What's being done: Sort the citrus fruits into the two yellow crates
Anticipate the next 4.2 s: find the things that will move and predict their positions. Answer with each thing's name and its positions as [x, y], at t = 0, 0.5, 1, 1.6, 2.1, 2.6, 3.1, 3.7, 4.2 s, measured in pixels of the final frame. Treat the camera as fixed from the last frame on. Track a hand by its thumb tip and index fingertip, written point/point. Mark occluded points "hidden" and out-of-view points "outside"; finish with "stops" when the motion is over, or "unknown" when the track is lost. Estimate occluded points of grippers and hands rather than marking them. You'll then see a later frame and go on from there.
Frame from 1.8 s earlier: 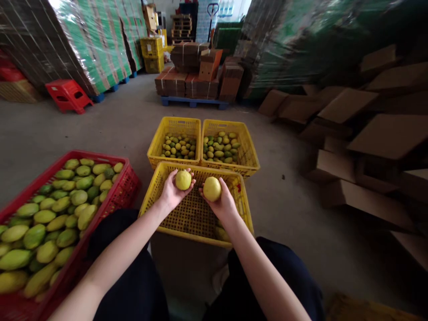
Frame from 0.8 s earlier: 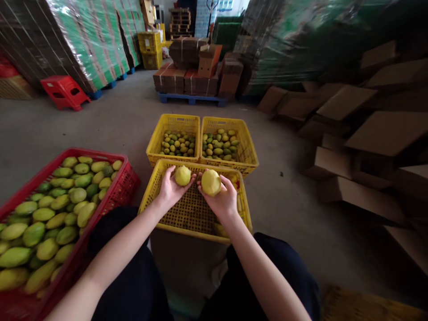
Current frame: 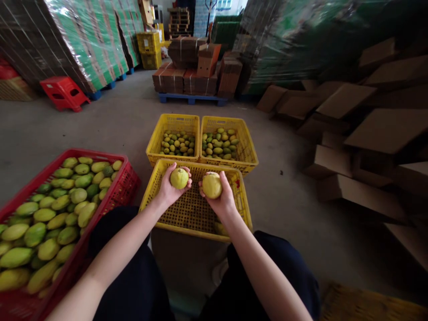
small greenish-yellow lemon: [179, 178] [179, 179] [193, 214] hidden hidden hidden hidden hidden hidden
large pale yellow lemon: [212, 185] [218, 186] [231, 188] [200, 211] [224, 151] hidden hidden hidden hidden
small bright yellow lemon: hidden hidden [202, 189] [202, 189] [202, 189] [202, 189] [210, 188] [221, 188] [221, 170]
left hand: [177, 162]/[186, 170] [179, 167]/[187, 171] [197, 203]/[196, 209] [176, 208]/[187, 208] [172, 212]/[183, 209] [173, 218]/[176, 218] [193, 230]/[200, 232] [215, 231]/[219, 233] [205, 166]/[199, 155]
right hand: [218, 169]/[208, 173] [223, 174]/[213, 174] [233, 181]/[226, 176] [202, 200]/[198, 204] [233, 158]/[224, 162] [206, 198]/[208, 195] [202, 190]/[199, 191] [222, 182]/[215, 185] [223, 167]/[214, 165]

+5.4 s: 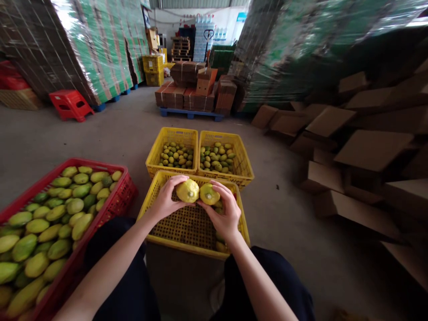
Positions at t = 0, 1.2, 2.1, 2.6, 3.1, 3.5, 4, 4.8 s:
small bright yellow lemon: [209, 193] [203, 198] [200, 198] [203, 193] [196, 192] [192, 190] [187, 187] [190, 190]
large bumpy yellow lemon: [188, 191] [186, 197] [184, 195] [178, 193] [184, 197] [183, 201] [208, 188] [210, 190]
left hand: [192, 203]/[186, 180] [188, 181]/[191, 191] [185, 182]/[189, 191] [175, 177]/[184, 182] [181, 183]/[191, 183] [179, 182]/[192, 184] [195, 197]/[187, 177] [197, 202]/[194, 186]
right hand: [201, 201]/[212, 187] [203, 186]/[198, 193] [202, 189]/[194, 198] [201, 189]/[204, 183] [179, 204]/[188, 185] [174, 211]/[184, 190] [200, 194]/[212, 179] [203, 196]/[213, 180]

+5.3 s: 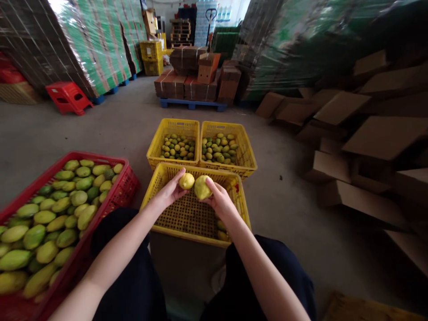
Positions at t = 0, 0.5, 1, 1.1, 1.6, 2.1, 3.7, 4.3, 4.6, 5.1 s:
small bright yellow lemon: [187, 181] [189, 174] [190, 175] [191, 175] [190, 173] [188, 182] [180, 185] [177, 182] stops
large bumpy yellow lemon: [203, 187] [208, 179] [208, 177] [210, 177] [208, 176] [204, 189] [209, 190] [205, 189] stops
left hand: [186, 168]/[188, 177] [191, 175]/[188, 167] [195, 184]/[192, 168] [195, 184]/[193, 169] [189, 177]/[187, 163] [192, 177]/[190, 176] [177, 175]/[184, 178] [175, 171]/[182, 177] [173, 175]/[183, 175] [174, 170]/[182, 174]
right hand: [204, 177]/[202, 182] [205, 181]/[210, 173] [204, 185]/[212, 168] [205, 185]/[211, 168] [208, 183]/[214, 169] [200, 184]/[204, 183] [214, 177]/[209, 181] [209, 178]/[203, 181] stops

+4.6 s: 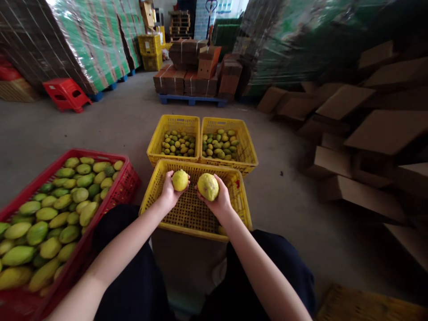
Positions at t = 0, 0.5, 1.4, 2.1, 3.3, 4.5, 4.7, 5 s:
small bright yellow lemon: [180, 180] [179, 177] [184, 176] [191, 171] [177, 178] [175, 178] [178, 178] [179, 178]
large bumpy yellow lemon: [208, 186] [207, 186] [209, 183] [212, 175] [212, 183] [215, 184] [211, 184] [210, 185]
left hand: [174, 172]/[184, 172] [175, 167]/[183, 171] [178, 168]/[188, 175] [194, 181]/[184, 165] [175, 165]/[181, 169] [170, 169]/[176, 169] stops
right hand: [212, 175]/[206, 178] [209, 176]/[204, 178] [214, 175]/[204, 179] [203, 181]/[216, 171] [218, 170]/[212, 173] [219, 172]/[214, 175] [215, 174]/[210, 175] [214, 172]/[207, 174]

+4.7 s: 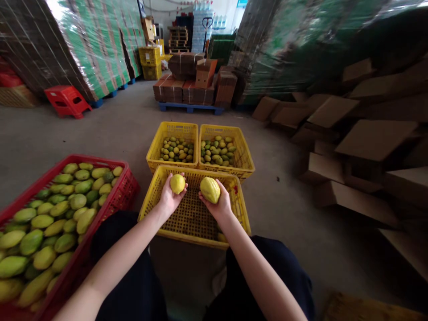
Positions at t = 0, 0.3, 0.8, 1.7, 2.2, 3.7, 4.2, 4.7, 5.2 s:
small bright yellow lemon: [177, 184] [179, 184] [178, 188] [178, 188] [179, 184] [189, 181] [192, 184] [192, 184] [179, 187]
large bumpy yellow lemon: [210, 190] [209, 191] [204, 193] [202, 192] [206, 190] [207, 181] [208, 183] [210, 182] [206, 192]
left hand: [172, 175]/[181, 173] [173, 174]/[183, 172] [177, 178]/[181, 180] [174, 179]/[182, 177] [175, 175]/[180, 176] [194, 188]/[191, 174] [195, 191]/[195, 179] [194, 191]/[191, 175] [178, 176]/[185, 173]
right hand: [214, 179]/[208, 181] [213, 178]/[206, 180] [208, 183]/[203, 183] [206, 181]/[202, 182] [207, 179]/[204, 183] [202, 187]/[208, 172] [208, 188]/[208, 174] [204, 188]/[214, 174] [213, 180]/[202, 176]

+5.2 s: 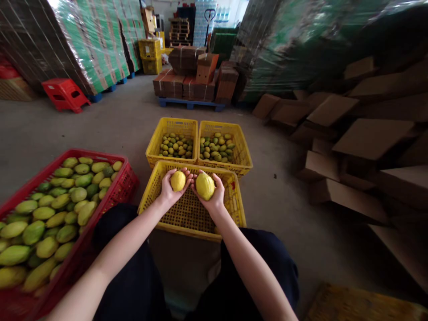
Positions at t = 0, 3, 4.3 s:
small green lemon: hidden [217, 231] [177, 183]
left hand: [177, 171]/[184, 168] [178, 197]/[178, 198] [173, 179]/[178, 178]
right hand: [211, 175]/[201, 171] [207, 215]/[210, 214] unknown

